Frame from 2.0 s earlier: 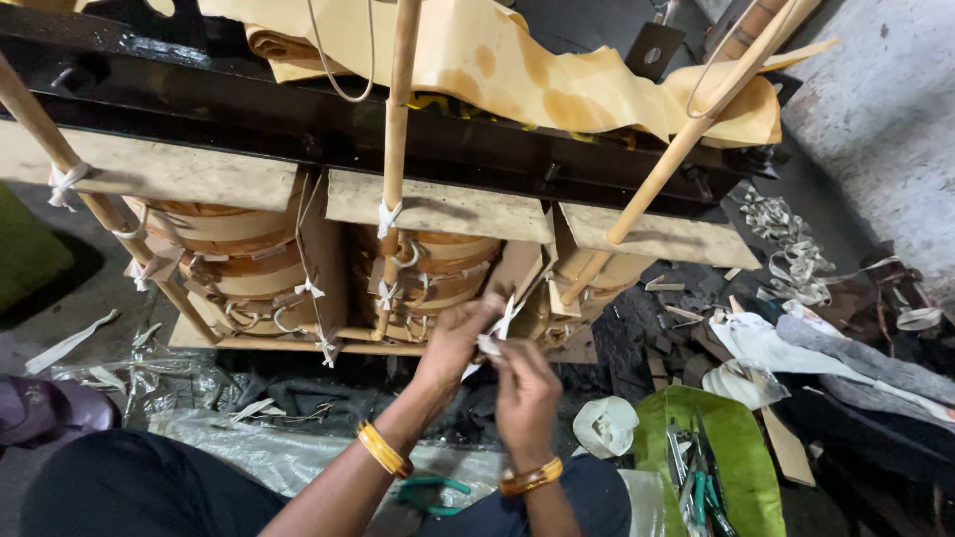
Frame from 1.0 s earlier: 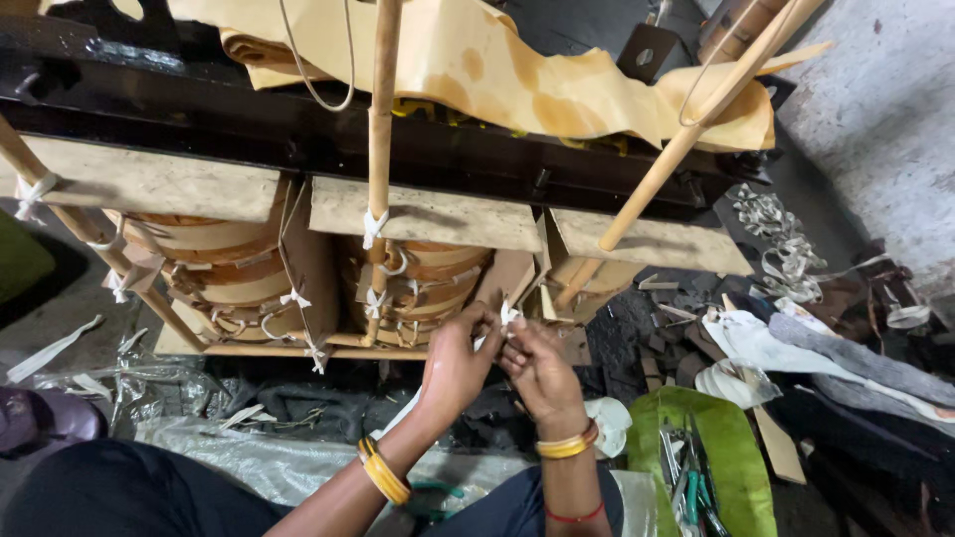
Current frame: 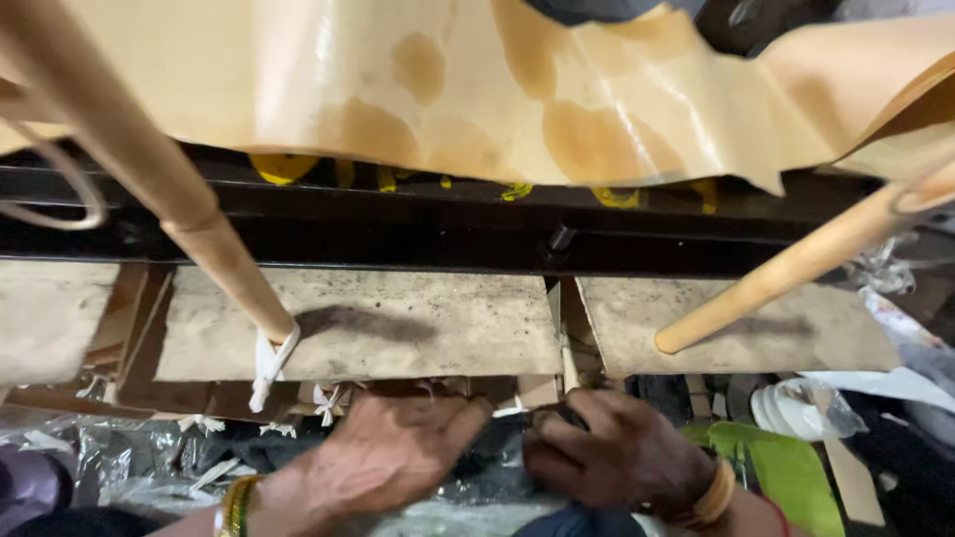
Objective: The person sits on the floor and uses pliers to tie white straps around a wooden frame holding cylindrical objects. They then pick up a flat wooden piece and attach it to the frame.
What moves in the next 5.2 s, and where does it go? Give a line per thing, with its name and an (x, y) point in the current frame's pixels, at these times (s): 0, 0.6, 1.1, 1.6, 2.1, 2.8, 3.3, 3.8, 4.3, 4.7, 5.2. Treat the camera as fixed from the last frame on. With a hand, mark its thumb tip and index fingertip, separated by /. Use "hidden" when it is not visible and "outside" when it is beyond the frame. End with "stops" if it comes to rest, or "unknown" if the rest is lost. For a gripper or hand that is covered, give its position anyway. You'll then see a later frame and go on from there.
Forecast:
white cloth strap: (510, 409) (523, 484) (508, 456) (509, 425) (494, 464) (498, 446) (511, 432) (501, 432) (481, 461) (484, 458) (490, 471)
teal-handled cutting pliers: outside outside outside outside outside hidden hidden (561, 512) (539, 447) (543, 443) (541, 474)
left hand: (447, 420)/(471, 397) (506, 536)/(513, 498) (485, 442)/(499, 414) (466, 437)/(471, 428) (513, 452)/(521, 456) (536, 430)/(500, 425) (513, 443)/(499, 432) (503, 440)/(506, 433) (501, 432)/(510, 446) (503, 435)/(506, 446) (507, 434)/(508, 455)
right hand: (547, 447)/(551, 441) (532, 473)/(517, 450) (534, 478)/(518, 454) (550, 454)/(547, 439) (543, 513)/(528, 501) outside outside (543, 507)/(531, 478) (532, 456)/(542, 429) (531, 442)/(550, 427) (523, 459)/(514, 444)

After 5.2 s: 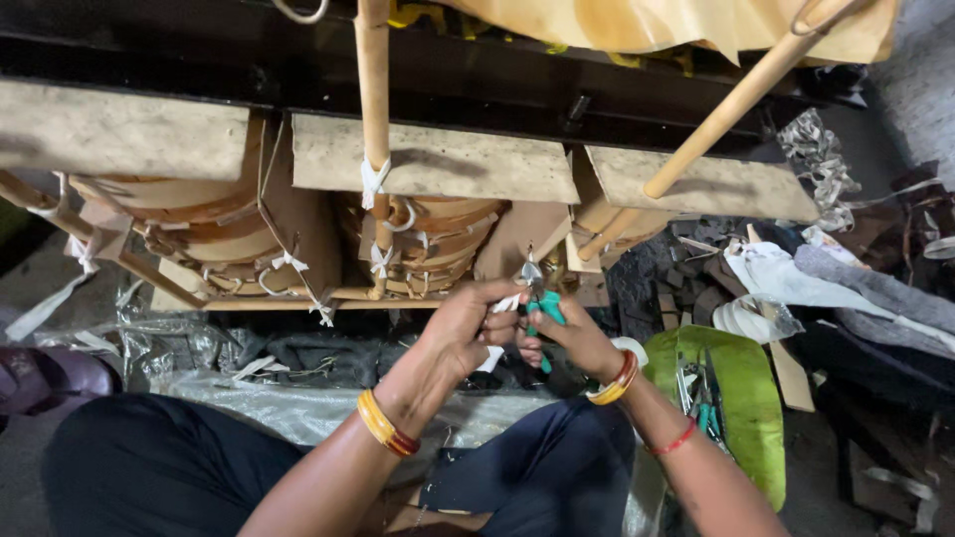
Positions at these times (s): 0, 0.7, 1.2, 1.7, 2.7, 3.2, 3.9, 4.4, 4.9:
white cloth strap: (503, 307) (499, 303) (490, 309) (451, 376) (493, 311) (487, 307) (505, 322) (492, 310) (496, 309)
teal-handled cutting pliers: (542, 307) (541, 304) (537, 307) (517, 346) (485, 408) stops
left hand: (517, 280)/(517, 295) (512, 284)/(507, 296) (503, 288)/(501, 300) (450, 339)/(457, 340) (505, 350)/(502, 345) (477, 303)/(477, 292) (477, 304)/(476, 298) (485, 332)/(483, 297) (489, 327)/(492, 306)
right hand: (524, 312)/(517, 306) (524, 317)/(519, 299) (523, 323)/(530, 315) (458, 372)/(443, 362) (518, 332)/(501, 325) (460, 309)/(458, 302) (520, 311)/(507, 313) (494, 319)/(492, 301) (490, 327)/(487, 303)

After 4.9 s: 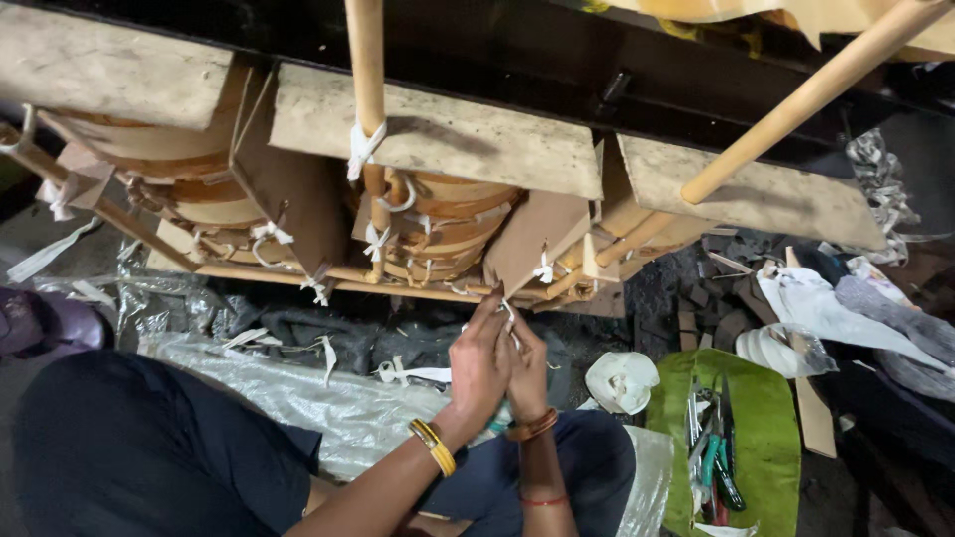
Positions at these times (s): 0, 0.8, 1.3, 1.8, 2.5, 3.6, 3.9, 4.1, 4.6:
white cloth strap: (507, 313) (502, 315) (494, 324) (487, 308) (493, 320) (481, 312) (495, 339) (495, 358) (499, 339)
left hand: (498, 333)/(503, 310) (492, 327)/(495, 322) (489, 322)/(500, 322) (488, 322)/(484, 325) (464, 323)/(470, 312) (463, 310)/(467, 311) (496, 363)/(496, 354) (490, 335)/(492, 323) (476, 323)/(477, 308)
right hand: (499, 331)/(499, 304) (507, 332)/(499, 322) (496, 350)/(496, 340) (491, 311)/(479, 311) (513, 326)/(509, 337) (509, 330)/(501, 325) (501, 350)/(492, 325) (514, 349)/(497, 329) (501, 333)/(500, 323)

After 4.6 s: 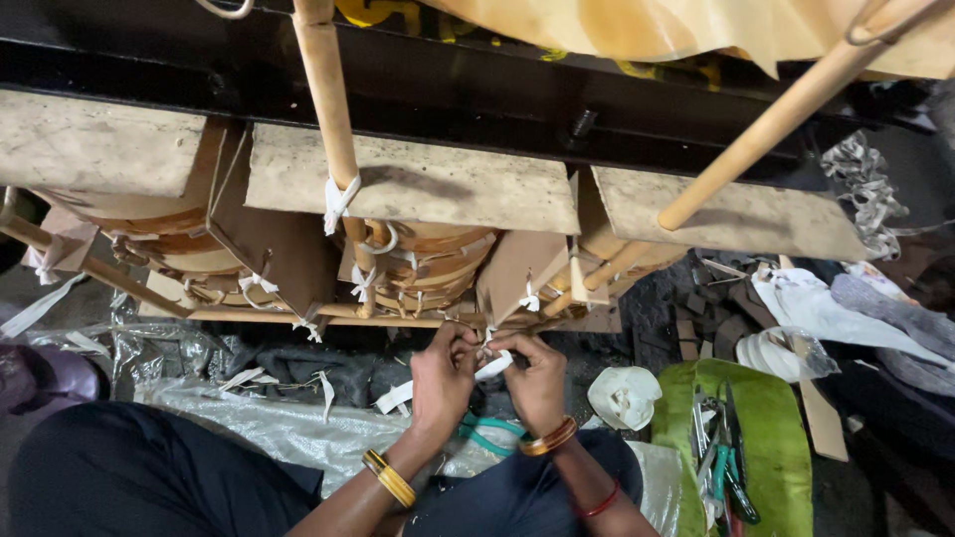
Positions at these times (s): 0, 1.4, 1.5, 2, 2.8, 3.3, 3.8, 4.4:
white cloth strap: (494, 364) (515, 361) (505, 383) (483, 355) (484, 364) (490, 339) (496, 339) (481, 385)
left hand: (470, 350)/(470, 334) (466, 339)/(469, 323) (467, 339)/(477, 322) (456, 341)/(479, 322) (470, 344)/(478, 318) (482, 344)/(468, 316) (470, 339)/(476, 350) (484, 338)/(499, 345)
right hand: (496, 357)/(494, 347) (571, 358)/(575, 341) (551, 351)/(551, 340) (499, 332)/(505, 326) (496, 338)/(505, 327) (501, 350)/(492, 359) (527, 348)/(522, 333) (482, 429)/(481, 406)

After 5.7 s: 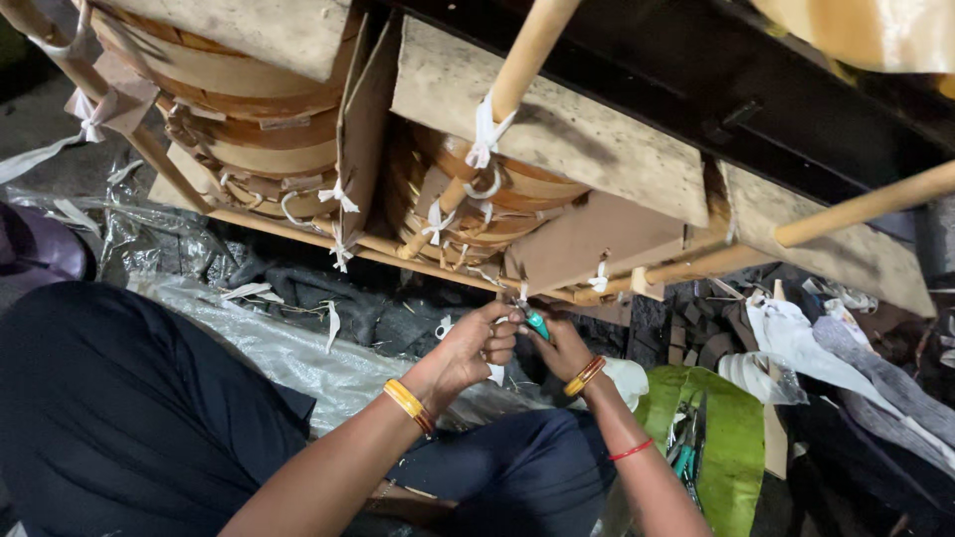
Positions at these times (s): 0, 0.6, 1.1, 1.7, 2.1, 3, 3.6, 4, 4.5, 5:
white cloth strap: (500, 331) (495, 334) (465, 358) (498, 332) (512, 299) (522, 292) (519, 305) (517, 314) (515, 326) (512, 332)
teal-handled cutting pliers: (536, 322) (536, 325) (512, 354) (571, 432) stops
left hand: (515, 315)/(513, 326) (515, 315)/(503, 323) (470, 297)/(467, 310) (427, 328)/(427, 332) (543, 332)/(537, 329) (502, 307)/(500, 300) (530, 290)/(523, 283) (544, 341)/(536, 335) (507, 336)/(507, 332) (506, 331)/(519, 330)
right hand: (528, 335)/(523, 316) (535, 340)/(526, 316) (503, 362)/(511, 355) (507, 340)/(497, 345) (525, 306)/(516, 295) (491, 293)/(477, 282) (468, 263)/(464, 247) (523, 323)/(529, 307) (515, 340)/(514, 331) (516, 359)/(523, 350)

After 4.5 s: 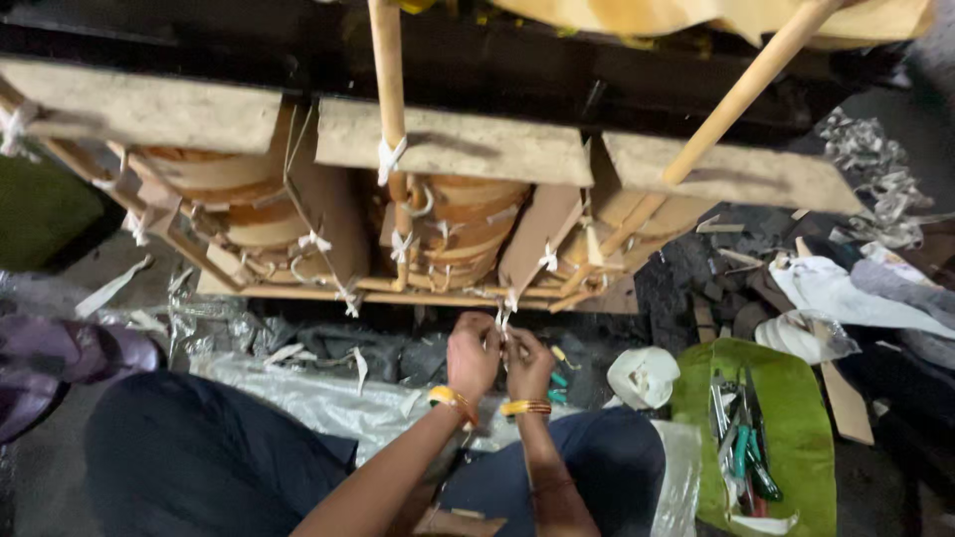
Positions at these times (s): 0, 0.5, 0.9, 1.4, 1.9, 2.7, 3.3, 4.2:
white cloth strap: (501, 322) (494, 325) (503, 331) (493, 321) (495, 325) (489, 321) (487, 322) (485, 360)
left hand: (493, 330)/(494, 328) (494, 329)/(506, 325) (501, 327)/(496, 333) (493, 328)/(486, 327) (470, 327)/(468, 323) (469, 321)/(471, 324) (480, 354)/(481, 340) (478, 323)/(478, 311)
right hand: (508, 337)/(505, 330) (498, 344)/(501, 334) (515, 346)/(508, 345) (518, 322)/(498, 324) (515, 331)/(517, 342) (504, 333)/(507, 324) (497, 338)/(489, 320) (499, 342)/(485, 328)

